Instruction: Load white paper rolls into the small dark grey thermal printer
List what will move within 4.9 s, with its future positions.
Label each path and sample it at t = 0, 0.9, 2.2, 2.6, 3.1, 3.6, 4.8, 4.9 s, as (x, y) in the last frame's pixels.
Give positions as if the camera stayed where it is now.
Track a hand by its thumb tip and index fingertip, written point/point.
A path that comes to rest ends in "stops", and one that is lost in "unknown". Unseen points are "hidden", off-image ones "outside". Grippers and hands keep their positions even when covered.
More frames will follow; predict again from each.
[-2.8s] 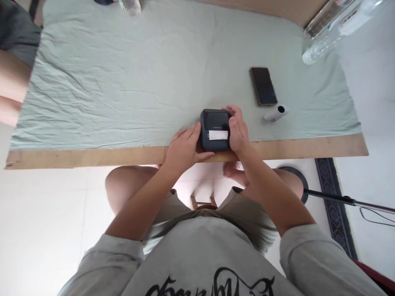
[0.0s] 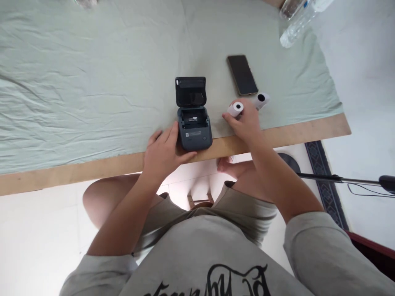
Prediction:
white paper roll with wide black core: (260, 101) (257, 103) (191, 119) (192, 126) (197, 126) hidden hidden hidden
left hand: (193, 151)/(177, 122) (193, 152)/(178, 123) (194, 153)/(179, 122) (195, 153)/(192, 129) (193, 152)/(194, 136) (193, 152)/(194, 135) (194, 153)/(178, 123) (194, 153)/(178, 123)
right hand: (222, 114)/(229, 109) (249, 105)/(252, 99) (196, 120)/(193, 123) (203, 126)/(196, 119) (199, 105)/(194, 71) (213, 119)/(216, 132) (208, 122)/(215, 133) (209, 123)/(211, 126)

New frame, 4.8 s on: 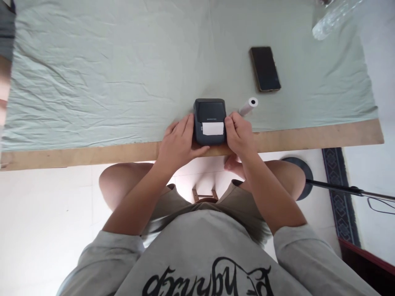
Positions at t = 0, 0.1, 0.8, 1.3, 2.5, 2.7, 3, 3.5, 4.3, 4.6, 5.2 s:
white paper roll with wide black core: hidden hidden hidden hidden (211, 117) (211, 116) (212, 112) (293, 113) (276, 106) stops
right hand: (225, 116)/(230, 129) (226, 117)/(226, 121) (225, 119)/(222, 109) (227, 118)/(220, 108) (213, 112)/(206, 114) (214, 115)/(207, 113) (214, 114)/(210, 114) (292, 101)/(292, 110) (264, 113)/(283, 94) (233, 111)/(248, 92) (240, 111)/(243, 98)

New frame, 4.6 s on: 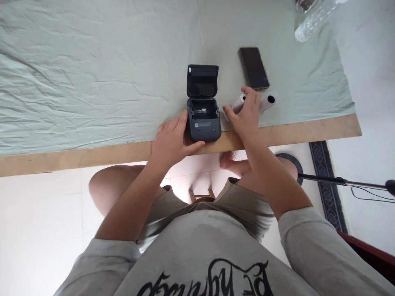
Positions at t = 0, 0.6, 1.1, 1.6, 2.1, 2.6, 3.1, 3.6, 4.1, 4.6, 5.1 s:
white paper roll with narrow core: (239, 103) (235, 104) (196, 105) (196, 114) (197, 118) (202, 118) hidden hidden hidden hidden hidden
left hand: (202, 141)/(186, 111) (202, 141)/(187, 112) (202, 142)/(187, 112) (202, 142)/(187, 112) (203, 142)/(202, 122) (203, 142)/(202, 125) (204, 143)/(199, 118) (203, 143)/(196, 116) (203, 143)/(187, 112) stops
right hand: (226, 109)/(239, 90) (233, 109)/(235, 96) (206, 113)/(198, 101) (204, 111)/(204, 113) (210, 113)/(207, 108) (226, 86)/(224, 75) (206, 106)/(205, 98) (205, 113)/(203, 101) (213, 104)/(203, 99) (213, 104)/(203, 99) (210, 108)/(205, 97)

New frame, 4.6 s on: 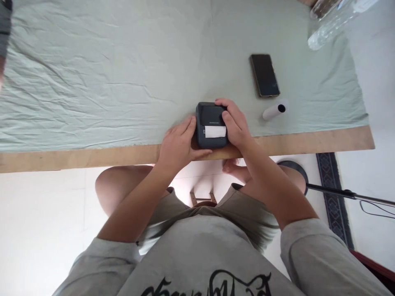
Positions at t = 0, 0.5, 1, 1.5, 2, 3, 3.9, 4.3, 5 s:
white paper roll with narrow core: hidden hidden hidden hidden (215, 120) (260, 121) (239, 108) stops
right hand: (223, 110)/(213, 104) (220, 114)/(215, 102) (217, 130)/(217, 105) (219, 123)/(221, 101) (221, 104)/(222, 103) (256, 118)/(258, 118) (277, 113)/(289, 106) (270, 119)/(276, 107) (266, 116)/(278, 99)

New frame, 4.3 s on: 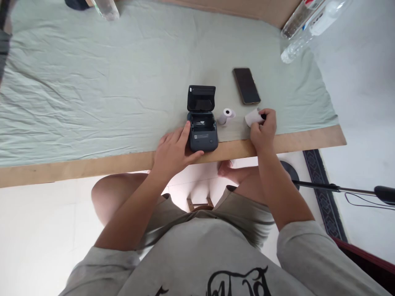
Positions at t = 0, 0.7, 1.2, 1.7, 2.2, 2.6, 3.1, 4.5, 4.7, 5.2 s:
white paper roll with wide black core: (255, 118) (256, 118) (254, 117) (233, 119) (198, 120) (199, 126) (203, 129) hidden hidden hidden
left hand: (201, 151)/(188, 123) (200, 149)/(187, 122) (201, 149)/(187, 122) (201, 151)/(190, 123) (201, 151)/(189, 123) (202, 152)/(194, 125) (200, 151)/(199, 135) (200, 150)/(194, 128) (201, 152)/(186, 124) (200, 154)/(187, 126)
right hand: (254, 123)/(258, 113) (250, 121)/(259, 106) (248, 123)/(254, 107) (230, 129)/(238, 111) (206, 121)/(203, 123) (207, 128)/(205, 133) (213, 112)/(211, 90) (208, 123)/(219, 136) (217, 127)/(222, 142) (218, 134)/(214, 124)

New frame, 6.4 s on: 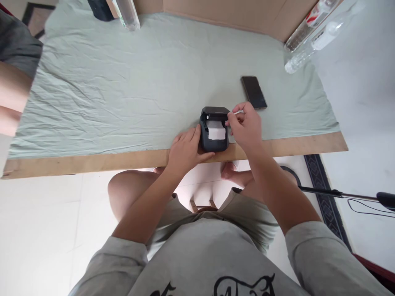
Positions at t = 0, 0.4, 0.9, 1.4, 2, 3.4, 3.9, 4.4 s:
white paper roll with wide black core: (215, 128) (213, 126) (217, 126) (275, 125) (267, 122) stops
right hand: (228, 115)/(232, 115) (219, 123)/(212, 124) (221, 126)/(216, 122) (266, 120)/(270, 127) (259, 125)/(267, 116) (234, 124)/(237, 108) (231, 125)/(231, 110) (229, 128)/(225, 111)

